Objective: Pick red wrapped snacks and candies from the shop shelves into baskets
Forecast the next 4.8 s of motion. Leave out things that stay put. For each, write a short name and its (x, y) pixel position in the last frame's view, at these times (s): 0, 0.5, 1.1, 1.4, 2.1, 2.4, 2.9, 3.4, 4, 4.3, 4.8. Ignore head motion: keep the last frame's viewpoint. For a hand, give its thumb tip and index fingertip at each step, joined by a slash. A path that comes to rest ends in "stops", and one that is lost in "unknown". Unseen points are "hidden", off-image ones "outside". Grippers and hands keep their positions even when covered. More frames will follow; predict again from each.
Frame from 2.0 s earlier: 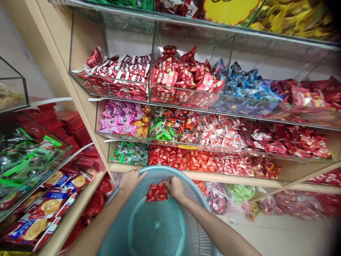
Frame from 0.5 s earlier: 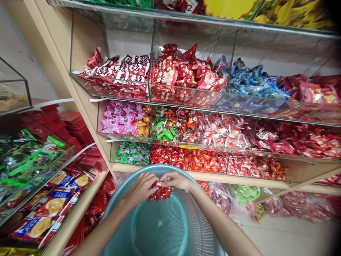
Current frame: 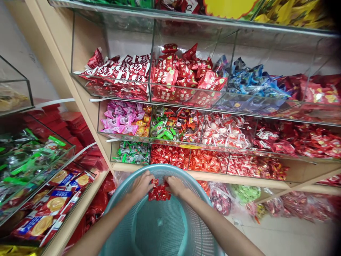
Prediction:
small red wrapped candy: hidden hidden hidden (175, 154) (165, 182) (163, 182) hidden hidden hidden hidden hidden
small red wrapped candy: hidden hidden hidden hidden hidden hidden hidden hidden (160, 173) (157, 180) (156, 186)
left hand: (154, 184)/(154, 181) (155, 185)/(158, 180) (144, 172)/(147, 169) (143, 172)/(146, 168) (143, 174)/(146, 168) (143, 174)/(146, 167) (144, 174)/(146, 167) (143, 174)/(145, 167) (148, 173)/(151, 169) (156, 176)/(155, 181) (155, 182)/(151, 189)
right hand: (167, 188)/(165, 182) (168, 184)/(167, 177) (175, 157)/(173, 156) (176, 156)/(175, 157) (170, 185)/(167, 185) (170, 182)/(167, 183) (174, 163)/(173, 163) (173, 160)/(173, 158) (163, 176)/(164, 173) (159, 184)/(160, 179) (162, 193)/(163, 189)

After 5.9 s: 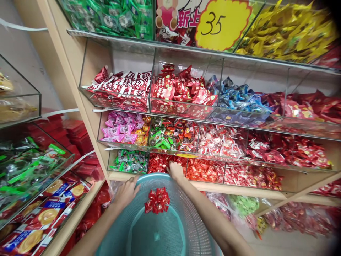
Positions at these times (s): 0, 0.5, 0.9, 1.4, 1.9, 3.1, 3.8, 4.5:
teal plastic mesh basket: (157, 225) (156, 226) (157, 227) (157, 230) (157, 231) (153, 224) (152, 228) (152, 231)
small red wrapped candy: hidden hidden (164, 176) (158, 191) (154, 196) hidden hidden hidden
small red wrapped candy: hidden hidden hidden hidden hidden hidden (157, 184) (147, 198)
left hand: (139, 184)/(140, 177) (139, 185)/(140, 176) (139, 185)/(139, 177) (139, 185)/(139, 177) (139, 185)/(139, 177) (135, 184)/(134, 178) (144, 176)/(138, 179) (144, 176)/(137, 180)
right hand: (168, 167)/(170, 166) (168, 168)/(170, 166) (165, 174)/(165, 178) (160, 194)/(164, 198) (162, 202)/(161, 204) (177, 175)/(174, 173) (159, 182)/(159, 184) (150, 208)/(150, 212)

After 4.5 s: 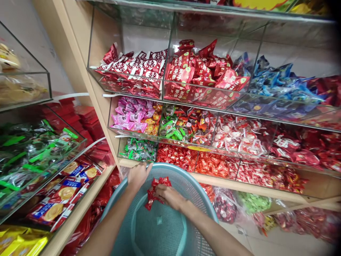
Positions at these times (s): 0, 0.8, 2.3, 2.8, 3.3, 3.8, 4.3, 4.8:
small red wrapped candy: hidden hidden hidden hidden (187, 155) (163, 180) hidden hidden
right hand: (157, 196)/(157, 199) (153, 208)/(155, 207) unknown

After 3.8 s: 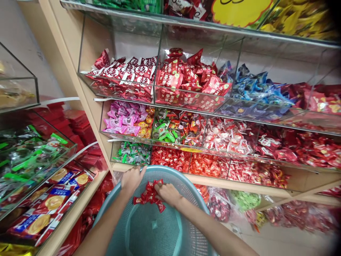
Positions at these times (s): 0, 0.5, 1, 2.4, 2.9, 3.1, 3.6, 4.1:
teal plastic mesh basket: (155, 219) (154, 218) (153, 218) (152, 212) (154, 222) (154, 221) (154, 219) (154, 222)
right hand: (156, 194)/(157, 189) (177, 154)/(179, 154) (178, 163)/(178, 164) (170, 159)/(169, 156) (151, 186)/(151, 184) (143, 196)/(145, 192) (176, 163)/(171, 162) (173, 162)/(172, 160)

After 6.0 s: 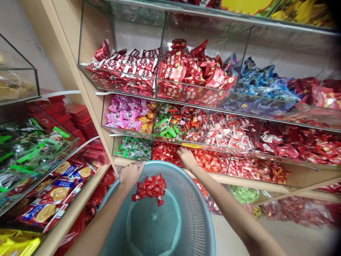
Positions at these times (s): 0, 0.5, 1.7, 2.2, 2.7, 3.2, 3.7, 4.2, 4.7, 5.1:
small red wrapped candy: hidden hidden hidden hidden hidden hidden (173, 155) (159, 189) hidden hidden
right hand: (179, 156)/(177, 154) (152, 182)/(153, 176) (179, 158)/(177, 154) (146, 184)/(145, 180) (166, 158)/(164, 156) (169, 155)/(170, 154) (172, 155)/(171, 156) (157, 183)/(158, 186) (166, 166)/(168, 173) (178, 161)/(177, 158)

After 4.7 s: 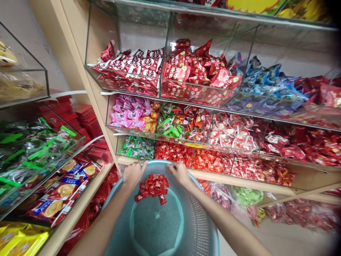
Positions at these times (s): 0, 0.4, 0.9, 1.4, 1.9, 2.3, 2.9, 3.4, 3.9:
small red wrapped candy: hidden hidden (175, 155) (154, 172) hidden hidden hidden hidden hidden
small red wrapped candy: hidden hidden hidden hidden hidden hidden hidden (167, 166) (162, 176)
right hand: (169, 165)/(171, 172) (180, 160)/(180, 158) (173, 159)/(174, 156) (155, 177)/(155, 173) (176, 155)/(174, 153) (176, 155)/(172, 154) (174, 156)/(173, 154) (168, 169)/(168, 167) (166, 178)/(165, 177)

